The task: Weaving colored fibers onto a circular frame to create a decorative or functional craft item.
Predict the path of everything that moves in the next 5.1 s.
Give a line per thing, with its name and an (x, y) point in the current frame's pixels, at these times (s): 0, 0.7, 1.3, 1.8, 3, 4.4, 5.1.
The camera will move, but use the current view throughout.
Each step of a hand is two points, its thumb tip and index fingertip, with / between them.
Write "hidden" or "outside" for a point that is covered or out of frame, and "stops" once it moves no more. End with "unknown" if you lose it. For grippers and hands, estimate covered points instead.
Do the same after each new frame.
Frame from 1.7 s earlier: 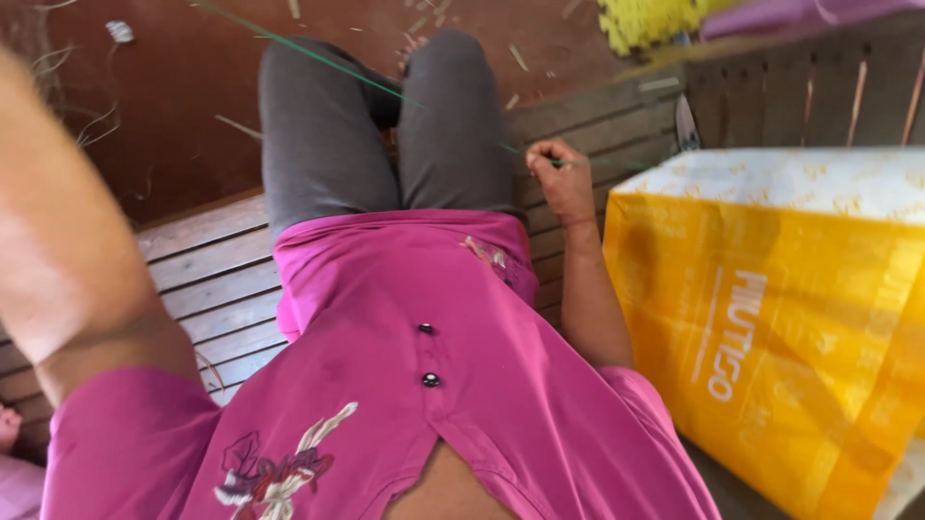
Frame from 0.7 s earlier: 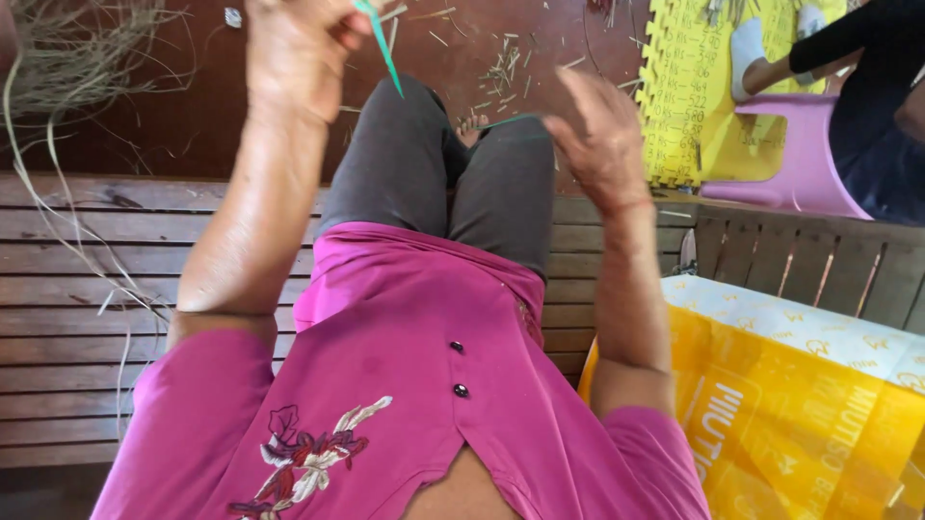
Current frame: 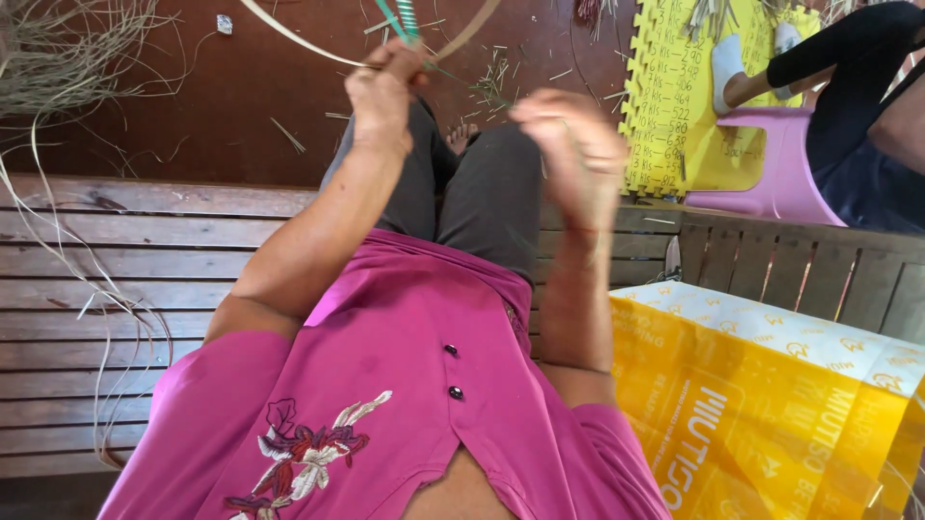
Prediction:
bamboo hoop frame with green-striped spine: (408, 17) (399, 36) (420, 51) (425, 55) (438, 32) (456, 41) (447, 39)
green fiber strip: (460, 81) (445, 145) (447, 188) (451, 184) (459, 168) (473, 159) (450, 203)
left hand: (422, 50)/(417, 45) (406, 59)/(411, 51) (430, 93)/(435, 79) (433, 102)/(437, 87) (449, 112)/(456, 104) (462, 115)/(466, 105) (460, 99)/(465, 85)
right hand: (539, 121)/(523, 118) (542, 205)/(543, 211) (446, 240)/(476, 259) (448, 232)/(481, 250) (457, 216)/(473, 235) (497, 142)/(507, 125) (466, 134)/(450, 139)

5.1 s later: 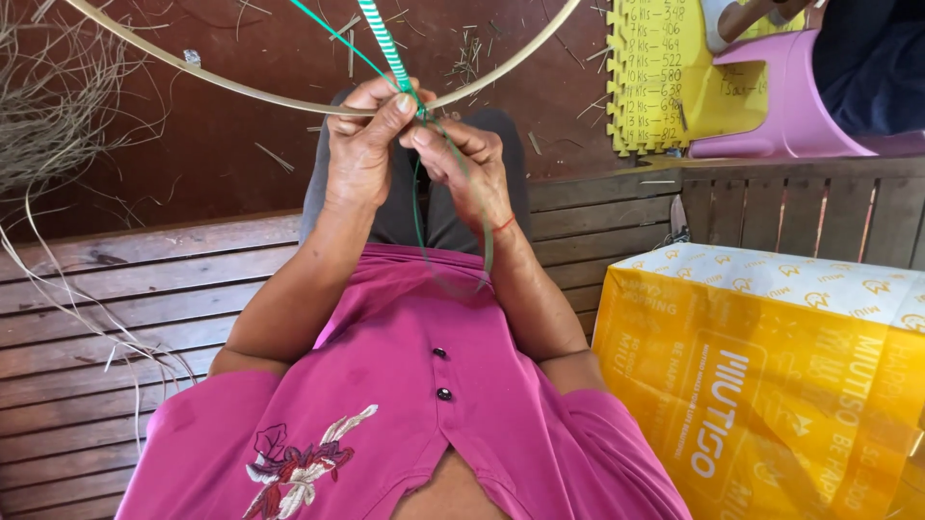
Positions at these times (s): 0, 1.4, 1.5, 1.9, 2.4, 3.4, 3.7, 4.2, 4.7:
bamboo hoop frame with green-striped spine: (383, 40) (448, 58) (455, 57) (466, 54) (451, 46) (494, 57) (492, 69) (474, 76) (467, 86)
green fiber strip: (418, 209) (434, 164) (436, 171) (440, 163) (456, 154) (502, 103) (502, 125) (477, 162) (473, 145)
left hand: (409, 101)/(412, 84) (436, 139)/(430, 128) (439, 138)/(433, 127) (450, 126)/(437, 118) (447, 112)/(434, 103) (469, 159)/(467, 144) (473, 162)/(472, 151) (466, 154)/(463, 149) (457, 167)/(456, 158)
right hand: (418, 137)/(404, 145) (526, 125)/(511, 112) (474, 139)/(462, 123) (448, 182)/(430, 169) (453, 176)/(451, 160) (492, 112)/(495, 133) (550, 73)/(528, 81) (511, 136)/(481, 133) (467, 153)/(466, 161)

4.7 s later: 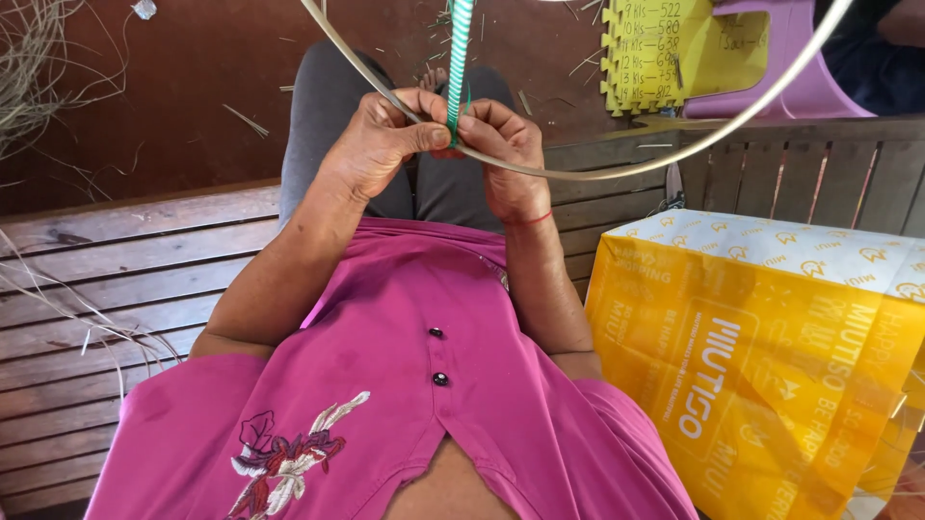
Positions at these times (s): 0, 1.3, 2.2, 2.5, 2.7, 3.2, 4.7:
bamboo hoop frame with green-striped spine: (460, 40) (470, 31) (472, 14) (470, 6) (478, 5) (479, 3) (454, 21)
green fiber strip: (467, 110) (420, 59) (418, 45) (416, 36) (420, 35) (422, 38) (503, 3)
left hand: (450, 134)/(448, 124) (434, 165)/(439, 156) (436, 157)/(441, 143) (439, 159)/(443, 147) (440, 161)/(445, 150) (439, 163)/(444, 153) (411, 192)/(414, 178)
right hand: (460, 119)/(459, 128) (630, 86)/(624, 92) (446, 98)/(441, 81) (465, 64)/(466, 60) (467, 59)/(467, 50) (485, 57)/(488, 48) outside

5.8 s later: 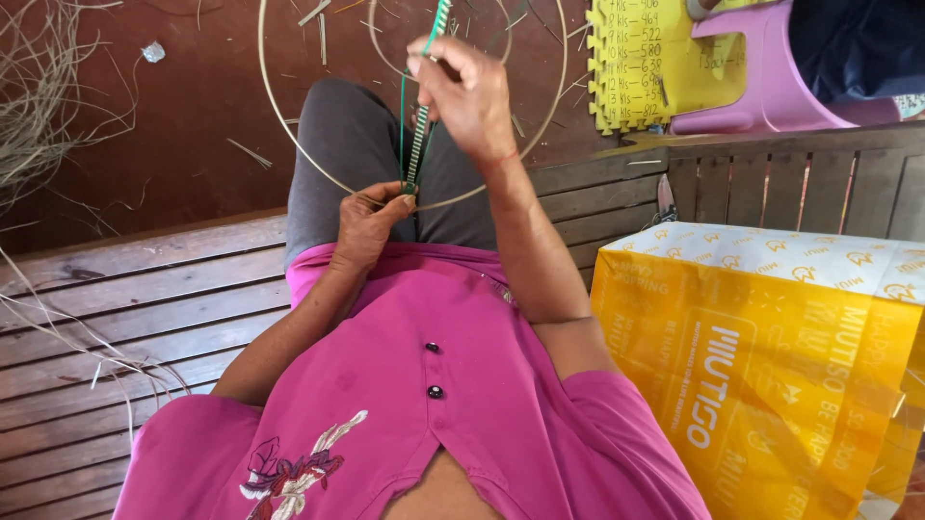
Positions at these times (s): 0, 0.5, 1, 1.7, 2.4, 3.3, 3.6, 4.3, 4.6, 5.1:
bamboo hoop frame with green-striped spine: (437, 40) (457, 48) (472, 58) (471, 65) (457, 69) (502, 103) (462, 183) (452, 206) (452, 201) (451, 220)
green fiber strip: (431, 40) (537, 69) (560, 82) (541, 81) (540, 97) (713, 45) (573, 200) (538, 244) (560, 205) (471, 168)
left hand: (412, 197)/(414, 186) (411, 195)/(412, 184) (413, 198)/(415, 188) (415, 207)/(415, 197) (403, 214)/(405, 205) (368, 210)/(369, 205) (388, 128)/(385, 104) (474, 143)/(474, 136) (467, 114)/(465, 112) (480, 137)/(476, 131)
right hand: (414, 62)/(408, 52) (493, 70)/(481, 91) (530, 78)/(525, 95) (525, 87)/(531, 58) (510, 56)/(510, 40) outside (482, 108)/(480, 101) (464, 142)/(468, 143) (472, 137)/(468, 139) (479, 141)/(483, 123)

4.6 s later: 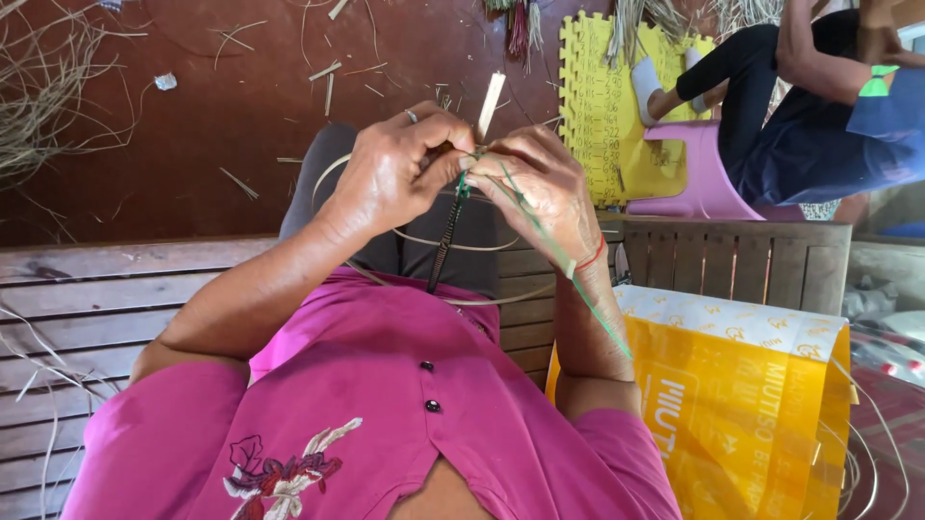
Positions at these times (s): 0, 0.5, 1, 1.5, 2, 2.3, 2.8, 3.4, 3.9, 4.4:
bamboo hoop frame with green-striped spine: (452, 220) (451, 235) (454, 228) (459, 231) (463, 248) (457, 254) (452, 248) (458, 235) (447, 230) (452, 227)
green fiber strip: (542, 231) (472, 193) (523, 190) (516, 251) (545, 262) (547, 172) (529, 143) (482, 107) (477, 91) (474, 189)
left hand: (472, 152)/(472, 149) (484, 166)/(481, 162) (489, 182)/(487, 151) (487, 178)/(485, 171) (484, 203)/(491, 185) (473, 223)/(480, 216) (465, 213)/(464, 208) (475, 183)/(474, 190) (464, 170)/(455, 178) (466, 174)/(473, 161)
right hand: (475, 169)/(472, 169) (480, 174)/(485, 160) (485, 166)/(491, 154) (491, 183)/(485, 182) (501, 204)/(481, 202) (505, 183)/(503, 178) (488, 163)/(490, 167) (467, 106)/(486, 66) (471, 148)/(451, 139) (483, 174)/(487, 169)

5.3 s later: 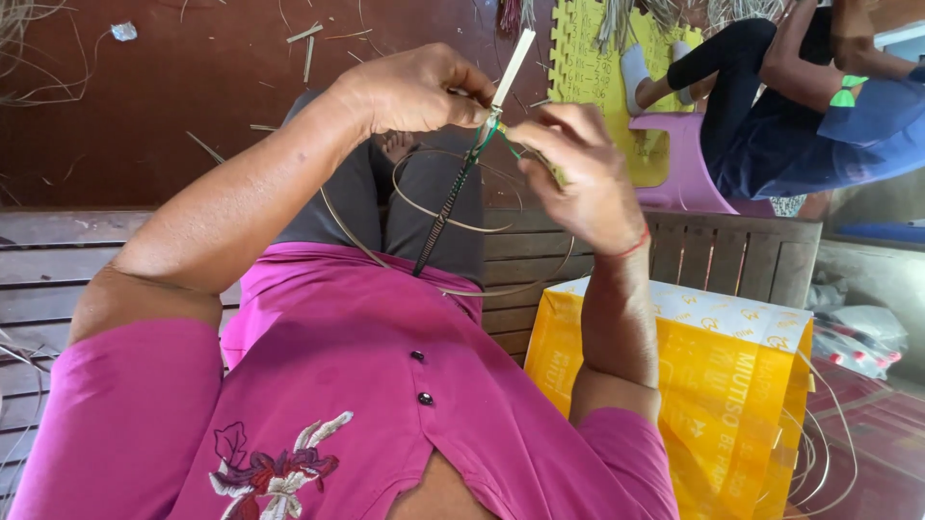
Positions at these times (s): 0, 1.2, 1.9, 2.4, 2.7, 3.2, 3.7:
green fiber strip: (491, 133) (535, 172) (403, 112) (455, 108) (494, 80) (437, 80) (423, 77)
left hand: (483, 118)/(496, 120) (500, 114)/(511, 116) (457, 86)/(461, 89) (462, 83)/(454, 89) (458, 91)/(456, 92) (488, 118)/(502, 99) (475, 114)/(484, 109)
right hand: (524, 158)/(514, 131) (518, 87)/(515, 94) (453, 115)/(447, 93) (474, 90)/(480, 83) (487, 81)/(482, 87) (482, 85)/(485, 107) (490, 93)/(483, 106)

